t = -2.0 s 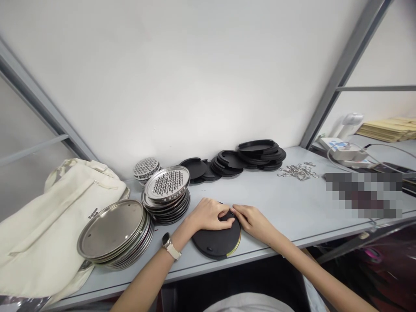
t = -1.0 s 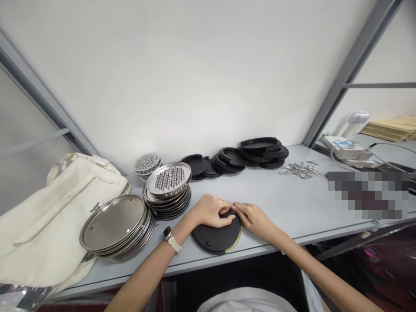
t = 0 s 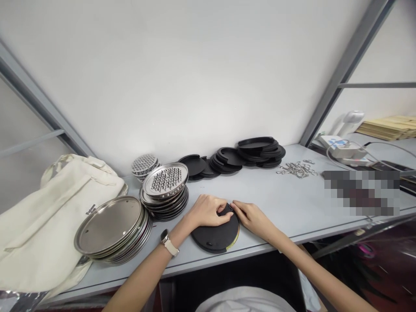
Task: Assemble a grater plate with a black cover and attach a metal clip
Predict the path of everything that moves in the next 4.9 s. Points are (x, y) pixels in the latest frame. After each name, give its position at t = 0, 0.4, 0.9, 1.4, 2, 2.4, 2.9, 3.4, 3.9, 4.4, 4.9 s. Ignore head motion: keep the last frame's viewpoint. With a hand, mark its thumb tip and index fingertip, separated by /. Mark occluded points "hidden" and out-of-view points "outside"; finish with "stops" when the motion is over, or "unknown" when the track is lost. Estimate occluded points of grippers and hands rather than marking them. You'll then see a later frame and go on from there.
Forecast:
round black cover fitted on grater plate: (215, 227) (215, 227) (215, 226) (215, 226) (215, 225) (216, 224) (212, 216) (215, 219) (217, 224) stops
left hand: (230, 213)/(220, 214) (230, 213)/(230, 207) (230, 213)/(228, 211) (230, 213)/(230, 209) (231, 212)/(230, 210) (232, 213)/(232, 208) (228, 205)/(223, 200) (228, 208)/(223, 207) (231, 215)/(227, 212) (231, 214)/(232, 208) (233, 214)/(231, 207)
right hand: (232, 205)/(236, 216) (233, 206)/(235, 216) (234, 208)/(237, 216) (234, 206)/(238, 216) (235, 206)/(241, 215) (234, 206)/(242, 215) (238, 200)/(247, 210) (235, 203)/(244, 213) (235, 206)/(242, 216) stops

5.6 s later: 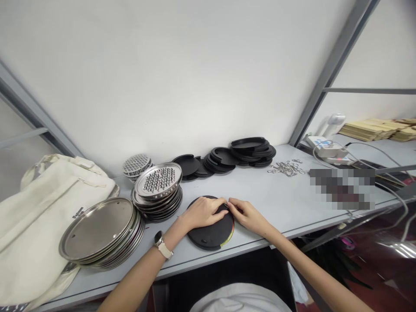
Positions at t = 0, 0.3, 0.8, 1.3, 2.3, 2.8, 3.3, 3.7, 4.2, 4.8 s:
left hand: (227, 212)/(226, 206) (227, 213)/(224, 208) (226, 209)/(220, 200) (225, 215)/(219, 212) (226, 215)/(223, 210) (225, 215)/(222, 211) (225, 215)/(221, 211) (226, 215)/(224, 207) (226, 215)/(222, 210) (226, 215)/(223, 210)

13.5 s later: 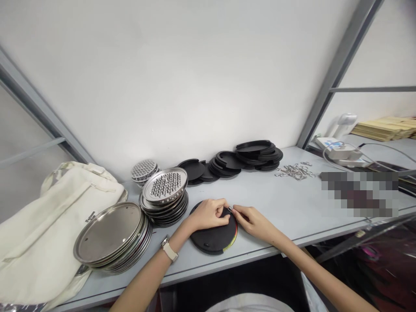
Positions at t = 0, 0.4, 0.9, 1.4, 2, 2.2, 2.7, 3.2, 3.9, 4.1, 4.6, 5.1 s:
left hand: (228, 217)/(227, 213) (224, 215)/(227, 212) (226, 216)/(228, 214) (229, 216)/(229, 207) (230, 216)/(228, 203) (229, 216)/(228, 209) (231, 215)/(225, 213) (231, 216)/(225, 213) (232, 216)/(226, 213) (232, 216)/(226, 213) (231, 217)/(229, 215) (231, 218)/(230, 210)

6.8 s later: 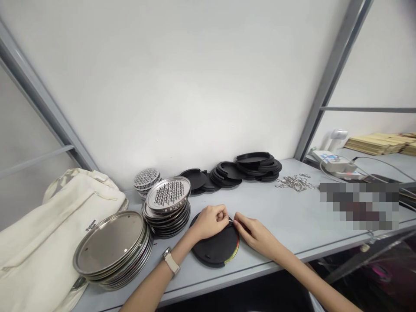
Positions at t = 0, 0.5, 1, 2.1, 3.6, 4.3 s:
left hand: (226, 218)/(225, 221) (227, 218)/(225, 222) (227, 229)/(225, 225) (231, 226)/(235, 218) (231, 225)/(233, 220) (231, 225)/(232, 220)

